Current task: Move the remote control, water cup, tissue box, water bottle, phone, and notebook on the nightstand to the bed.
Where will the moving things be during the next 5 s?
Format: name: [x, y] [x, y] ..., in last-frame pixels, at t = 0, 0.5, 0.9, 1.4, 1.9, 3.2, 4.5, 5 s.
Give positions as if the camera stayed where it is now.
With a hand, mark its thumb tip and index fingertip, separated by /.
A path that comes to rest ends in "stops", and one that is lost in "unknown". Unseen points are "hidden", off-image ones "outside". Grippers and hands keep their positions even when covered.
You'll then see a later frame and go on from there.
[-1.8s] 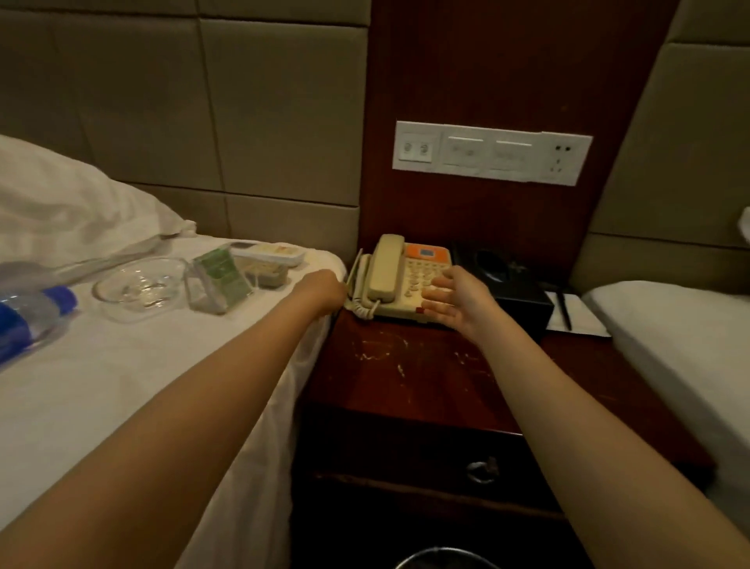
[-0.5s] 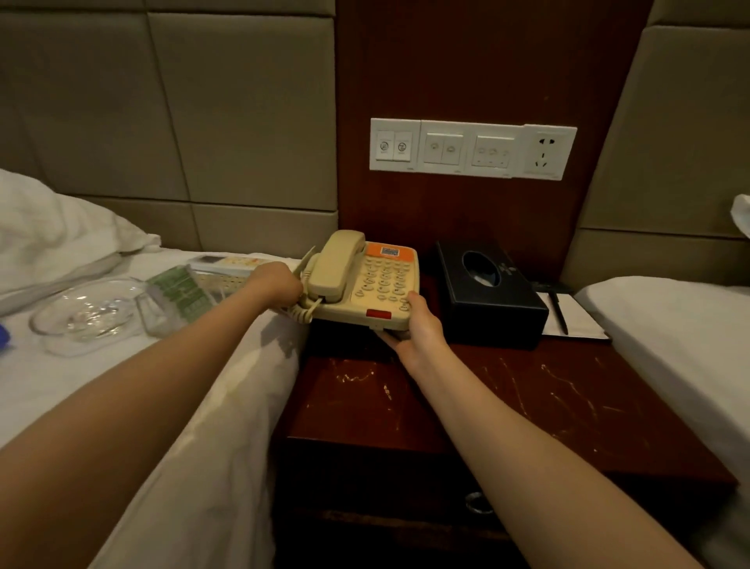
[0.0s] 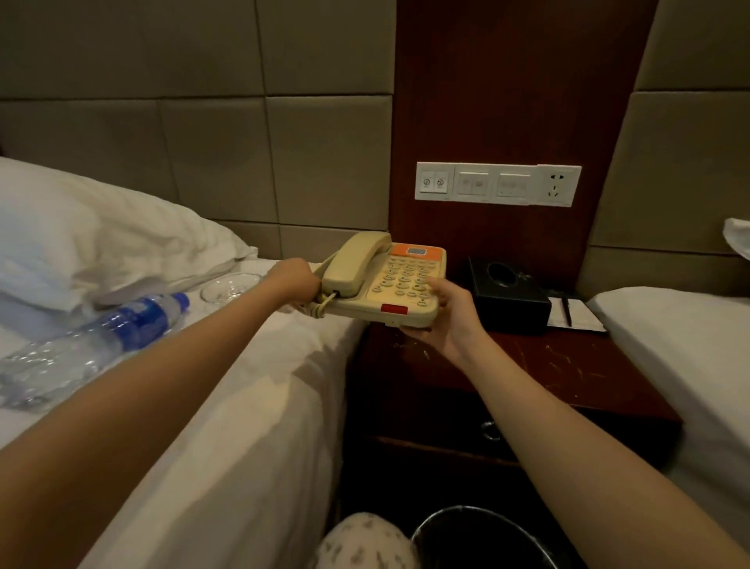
beige corded telephone: [384, 280] [272, 322] [182, 354] [180, 362] [171, 373] [206, 368] stops
black tissue box: [507, 293] [507, 293] [507, 293] [507, 293] [507, 293] [504, 287] [436, 251] [230, 293]
left hand: [309, 294]/[306, 296] [184, 327]/[174, 332] [91, 361]/[93, 347] [91, 375]/[98, 361] [148, 301]/[156, 289] [488, 310]/[489, 273] [454, 309]/[435, 245] [311, 346]/[250, 284]
right hand: [421, 281]/[412, 278] [337, 300]/[317, 310] [257, 330]/[242, 341] [252, 340]/[237, 364] [227, 339]/[245, 356] [510, 319]/[512, 276] [459, 318]/[437, 257] [307, 364]/[259, 282]

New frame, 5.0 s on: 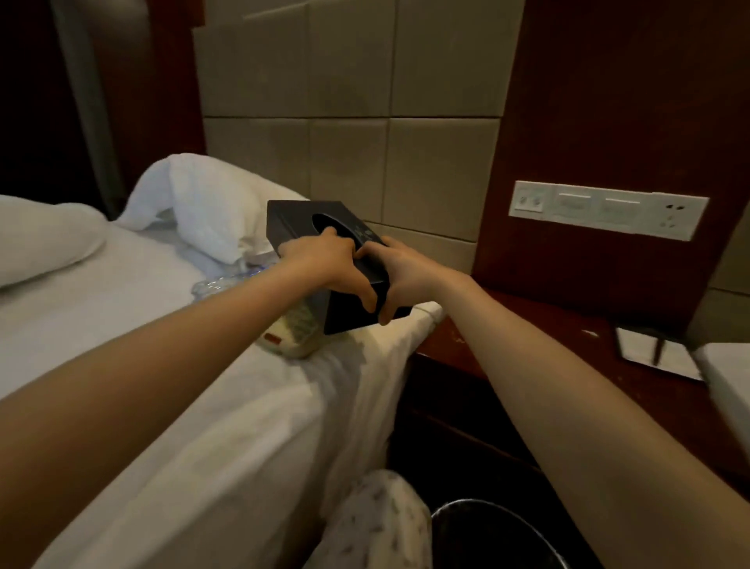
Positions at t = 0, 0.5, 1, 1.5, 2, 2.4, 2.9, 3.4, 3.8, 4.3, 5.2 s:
black tissue box: [334, 260] [191, 309] [184, 340] [209, 351] stops
white notepad in black holder: [659, 353] [659, 353] [659, 353] [659, 353] [659, 353] [659, 353] [659, 353] [642, 346] [643, 349] [630, 366] [565, 427]
black pen: [657, 351] [657, 351] [657, 351] [657, 351] [657, 351] [657, 351] [657, 351] [666, 344] [664, 343] [694, 349] [640, 405]
small white paper scrap: [589, 333] [589, 333] [589, 333] [589, 333] [589, 333] [589, 333] [594, 337] [598, 340] [602, 342] [586, 357] [507, 490]
left hand: [380, 307]/[348, 258] [226, 353]/[193, 301] [198, 370]/[176, 313] [351, 286]/[343, 272] [521, 312]/[518, 307] [577, 332]/[580, 328] [600, 328]/[603, 314] [606, 335]/[606, 332] [605, 338]/[600, 335] [589, 351]/[584, 349] [512, 481]/[519, 468]
right hand: [375, 322]/[354, 257] [235, 368]/[202, 294] [225, 369]/[203, 299] [388, 311]/[383, 276] [552, 328]/[556, 303] [663, 353]/[667, 349] [654, 339]/[684, 338] [667, 349]/[678, 347] [669, 346]/[685, 350] [657, 358]/[670, 366] [602, 426]/[609, 422]

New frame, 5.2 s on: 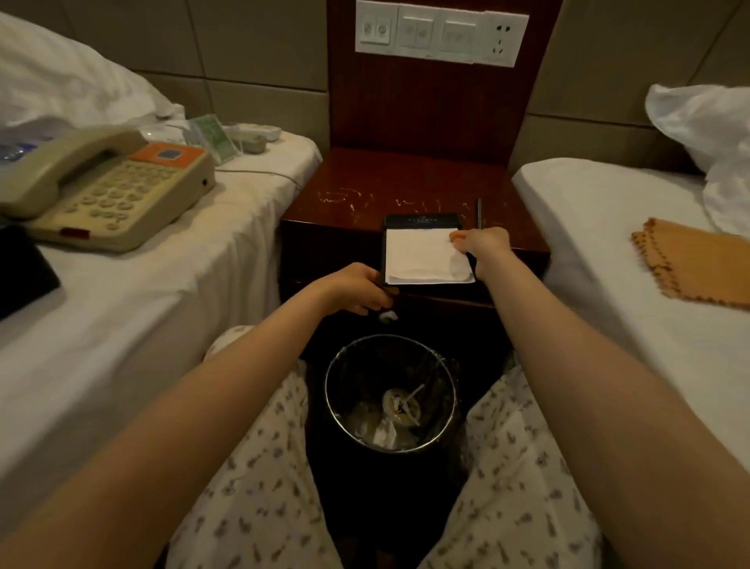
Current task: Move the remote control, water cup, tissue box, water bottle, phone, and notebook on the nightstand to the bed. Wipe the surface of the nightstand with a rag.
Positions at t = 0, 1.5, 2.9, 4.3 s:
white notepad in black holder: [427, 252] outside outside hidden
black pen: [479, 217] outside outside hidden
left hand: [390, 305]/[395, 295] outside outside [535, 184]/[548, 185]
right hand: [454, 242]/[458, 239] outside outside [585, 193]/[557, 187]

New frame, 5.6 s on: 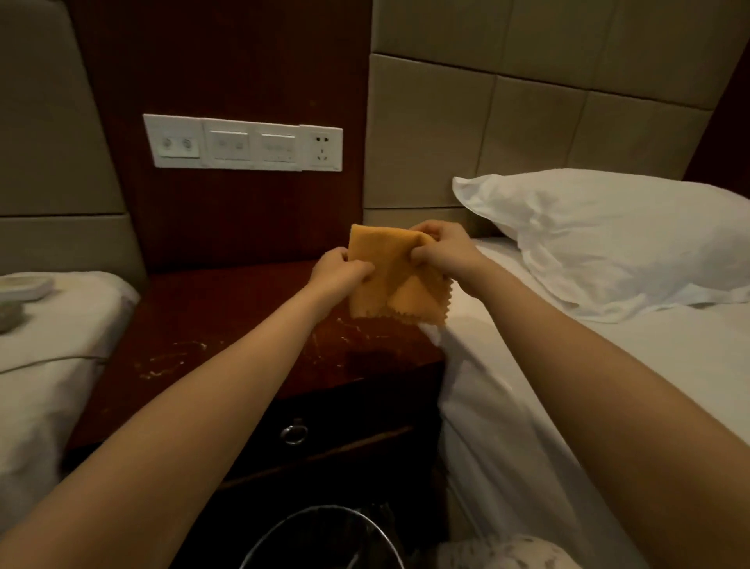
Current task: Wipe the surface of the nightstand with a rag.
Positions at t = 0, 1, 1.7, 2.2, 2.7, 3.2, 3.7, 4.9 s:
orange cleaning rag: [396, 275] [195, 290] [181, 294] [172, 336] [175, 381] [231, 443] [220, 416] [165, 440]
left hand: [373, 263]/[365, 255] [183, 298]/[177, 276] [167, 306]/[169, 291] [151, 355]/[155, 329] [153, 378]/[156, 379] [220, 413]/[202, 441] [197, 407]/[204, 385] [138, 417]/[141, 419]
right hand: [411, 252]/[404, 238] [200, 289]/[204, 277] [194, 292]/[199, 289] [177, 330]/[186, 326] [198, 366]/[189, 359] [261, 401]/[251, 405] [257, 385]/[236, 368] [199, 398]/[186, 402]

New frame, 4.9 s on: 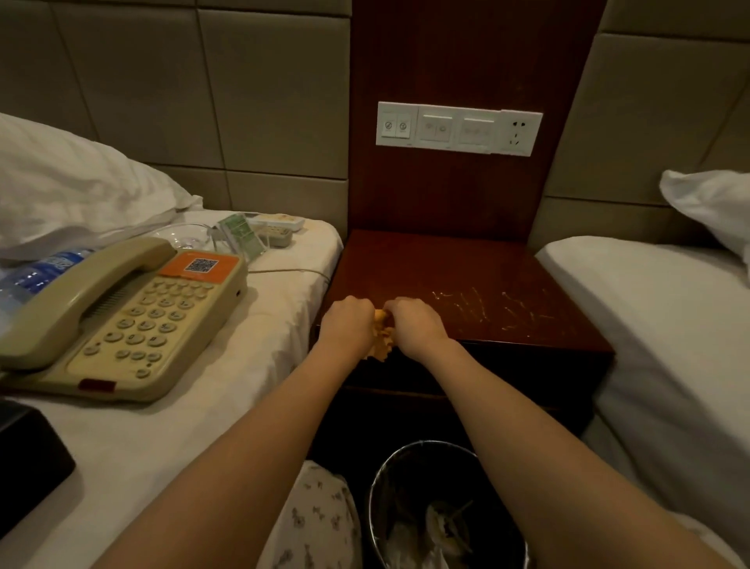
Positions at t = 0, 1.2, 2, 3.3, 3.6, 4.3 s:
orange cleaning rag: [381, 336] [418, 264] [431, 249] [457, 328] [467, 359] [444, 317]
left hand: [362, 317]/[361, 320] [399, 255]/[402, 253] [414, 240]/[422, 238] [440, 314]/[446, 317] [447, 331]/[462, 333] [423, 293]/[436, 295]
right hand: [397, 319]/[386, 320] [429, 256]/[425, 260] [442, 244]/[432, 243] [476, 310]/[458, 313] [492, 336]/[471, 338] [472, 311]/[450, 303]

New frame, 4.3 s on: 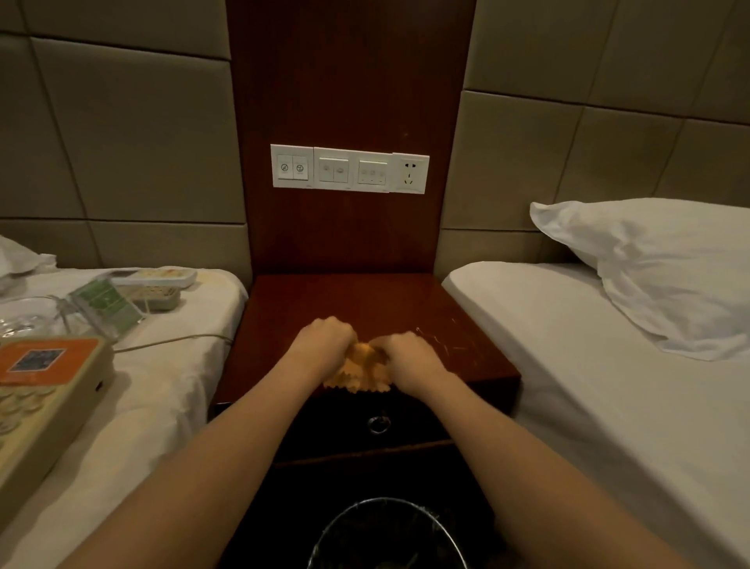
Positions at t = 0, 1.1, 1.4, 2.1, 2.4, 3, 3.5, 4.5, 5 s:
orange cleaning rag: [362, 367] [342, 338] [371, 368] [388, 356] [376, 335] [406, 285] [415, 285] [441, 339] [440, 382]
left hand: [337, 345]/[352, 344] [327, 332]/[336, 327] [355, 364]/[356, 367] [367, 331]/[373, 330] [358, 343]/[359, 330] [389, 282]/[389, 281] [397, 281]/[403, 279] [423, 326]/[431, 330] [428, 370]/[429, 376]
right hand: [389, 357]/[367, 350] [358, 328]/[346, 326] [386, 356]/[372, 359] [410, 337]/[387, 331] [388, 321]/[380, 325] [419, 281]/[414, 288] [429, 278]/[418, 274] [460, 328]/[447, 329] [461, 369]/[467, 384]

